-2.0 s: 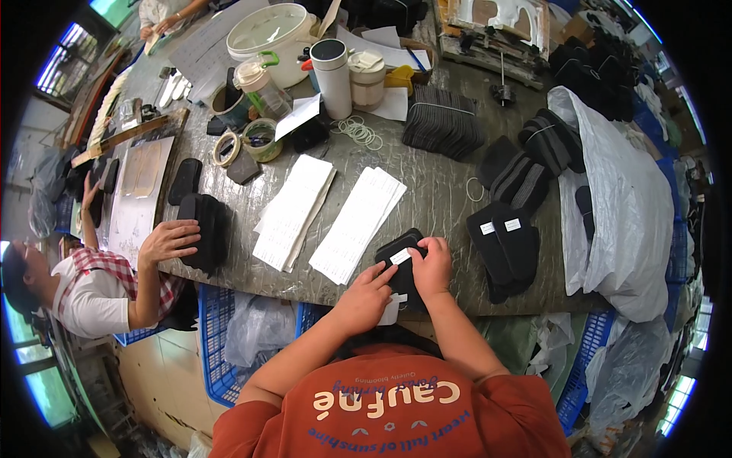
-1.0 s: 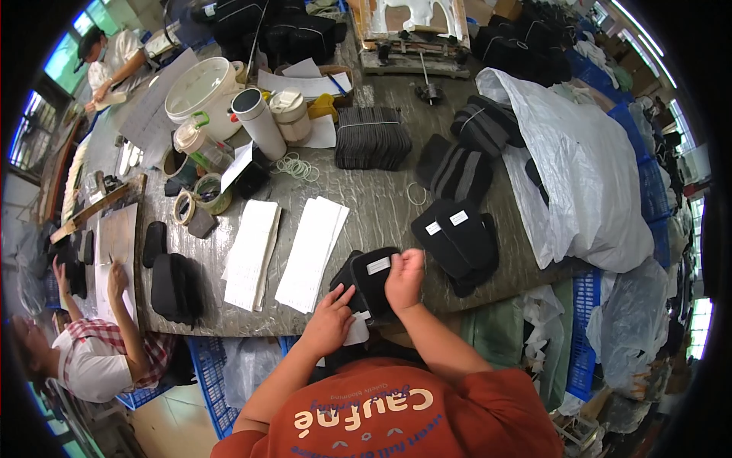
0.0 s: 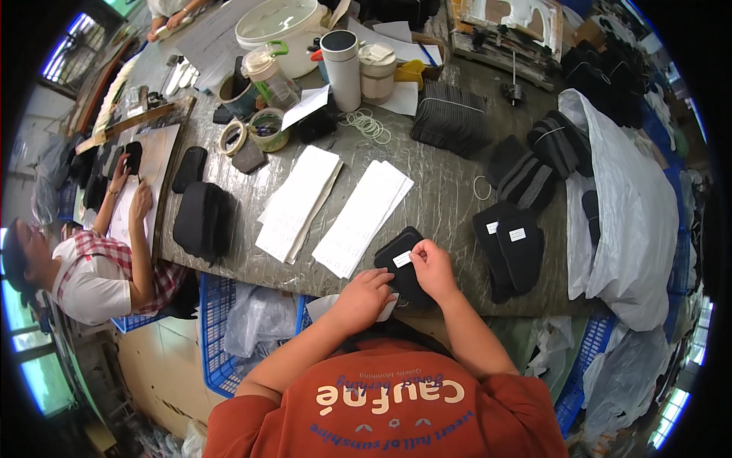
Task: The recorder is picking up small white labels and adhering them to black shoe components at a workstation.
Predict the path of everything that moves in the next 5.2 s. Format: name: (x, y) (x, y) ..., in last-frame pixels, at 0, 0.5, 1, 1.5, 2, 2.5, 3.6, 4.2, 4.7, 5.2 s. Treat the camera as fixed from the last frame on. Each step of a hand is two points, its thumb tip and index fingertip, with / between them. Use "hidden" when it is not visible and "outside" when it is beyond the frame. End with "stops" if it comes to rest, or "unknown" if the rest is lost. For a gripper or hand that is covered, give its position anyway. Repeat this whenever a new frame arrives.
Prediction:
white label backing sheet: (325, 307) (325, 308) (330, 312) (387, 311) (389, 295) (374, 295) (323, 309) (326, 299) (326, 307) (384, 297)
black insole: (404, 266) (404, 266) (404, 266) (410, 266) (514, 245) (514, 245) (514, 245) (514, 245) (514, 245) hidden
black insole: hidden hidden hidden hidden (408, 255) (408, 255) (408, 255) (401, 266) (431, 262) (511, 248)
small white label: (403, 259) (398, 259) (398, 257) (406, 253) (510, 228) (510, 228) (510, 228) (510, 228) (510, 228) hidden
small white label: hidden hidden hidden hidden hidden hidden (398, 255) (397, 255) (437, 242) (503, 236)
left hand: (390, 301)/(385, 294) (392, 300)/(386, 291) (394, 300)/(387, 292) (386, 299)/(382, 295) (387, 264)/(382, 271) (380, 273)/(370, 277) (388, 298)/(386, 289) (386, 295)/(384, 287) (387, 297)/(384, 292) (380, 271)/(379, 271)
right hand: (410, 255)/(413, 255) (407, 254)/(411, 255) (405, 253)/(415, 248) (419, 242)/(428, 241) (414, 284)/(428, 261) (394, 286)/(400, 273) (403, 253)/(406, 254) (405, 251)/(418, 242) (453, 235)/(462, 236) (403, 281)/(409, 277)

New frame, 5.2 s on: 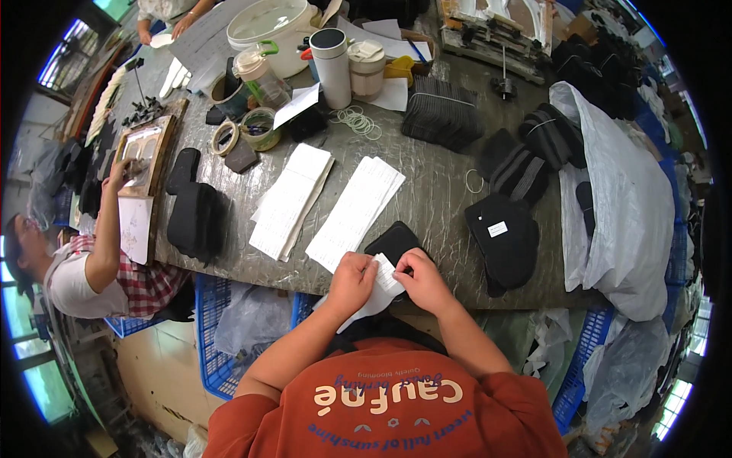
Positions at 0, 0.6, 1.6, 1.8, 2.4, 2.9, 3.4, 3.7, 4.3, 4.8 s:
white label backing sheet: (377, 292) (316, 312) (318, 314) (317, 311) (372, 306) (377, 281) (370, 300) (365, 303) (321, 319) (319, 321)
black insole: (395, 244) (395, 244) (395, 244) (383, 256) (410, 264) (500, 236) stops
small white label: hidden (388, 253) (387, 249) (383, 248) (413, 241) (497, 221) stops
left hand: (373, 266)/(371, 267) (380, 293)/(378, 285) (378, 291)/(376, 285) (373, 290)/(373, 278) (385, 282)/(379, 281) (378, 248)/(375, 249) (365, 271)/(360, 273) (358, 273)/(355, 275) (377, 294)/(376, 290) (377, 295)/(377, 288)
right hand: (396, 275)/(402, 271) (395, 248)/(398, 247) (393, 244)/(405, 236) (391, 242)/(402, 232) (431, 236)/(436, 237) (430, 240)/(432, 235) (393, 259)/(396, 255) (387, 259)/(391, 258) (393, 249)/(396, 248) (392, 246)/(398, 241)

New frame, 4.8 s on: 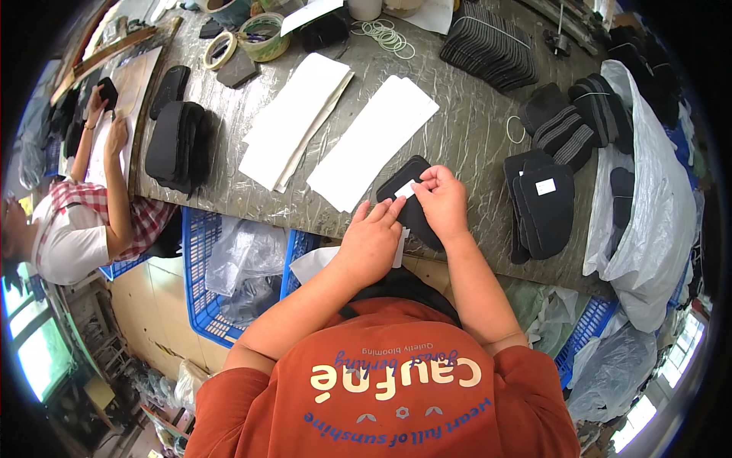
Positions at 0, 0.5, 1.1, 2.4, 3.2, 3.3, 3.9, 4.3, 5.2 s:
white label backing sheet: (318, 263) (396, 245) (412, 232) (325, 245) (386, 248) (374, 246) (525, 268) (550, 349) hidden
black insole: (413, 202) (416, 200) (543, 202) (543, 202) (543, 202) (543, 202) hidden hidden hidden
black insole: hidden hidden (413, 194) (413, 194) (419, 193) (437, 192) (521, 232) (521, 232) hidden
small white label: (406, 190) (409, 188) (534, 180) (534, 180) (534, 180) (534, 180) hidden hidden hidden
small white label: hidden hidden hidden (401, 188) (408, 176) (424, 170) (516, 203) (516, 203) (495, 160)
thick stack of black insoles: hidden hidden (538, 211) (538, 211) (538, 211) (538, 211) (538, 211) (538, 211) (494, 188)
left hand: (389, 240)/(389, 231) (384, 235)/(384, 233) (398, 217)/(394, 218) (391, 235)/(386, 226) (382, 230)/(379, 227) (374, 228)/(372, 225) (451, 229)/(451, 223) (450, 212)/(441, 210) (465, 214)/(438, 145)
right hand: (413, 185)/(420, 180) (422, 178)/(432, 177) (450, 197)/(455, 193) (408, 183)/(412, 184) (424, 170)/(433, 172) (447, 166)/(457, 169) (542, 302)/(548, 300) (543, 341)/(548, 350) (470, 214)/(488, 169)

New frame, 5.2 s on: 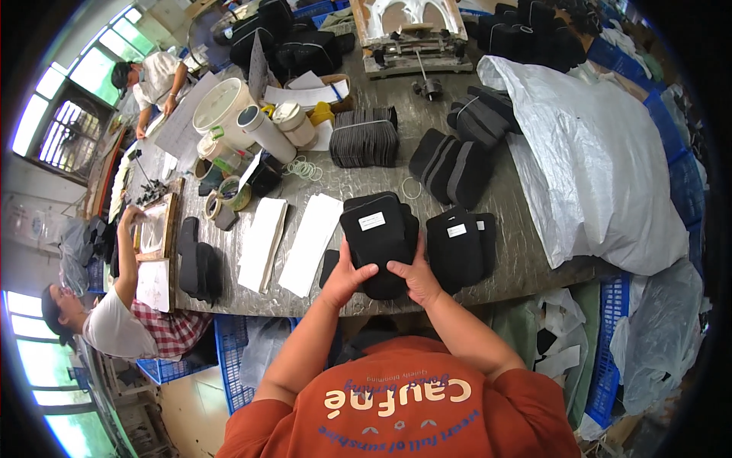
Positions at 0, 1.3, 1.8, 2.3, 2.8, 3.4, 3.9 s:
small white label: (372, 221) hidden hidden hidden (379, 191) (378, 183) (378, 183)
thick stack of black insoles: (379, 240) (377, 237) (386, 240) (386, 246) (374, 209) stops
thin stack of black insoles: (461, 246) (461, 246) (461, 246) (461, 246) (475, 246) (457, 264) (440, 276)
left hand: (377, 270)/(353, 230) (329, 225)/(347, 208) (374, 249)/(357, 211) (379, 287)/(387, 227) (373, 215)/(360, 189) (445, 280)/(431, 240) (421, 291)/(441, 252)
right hand: (385, 268)/(408, 230) (390, 278)/(404, 216) (390, 284)/(411, 224) (388, 282)/(414, 225) (469, 242)/(508, 207) (454, 272)/(487, 249) (426, 298)/(456, 248)

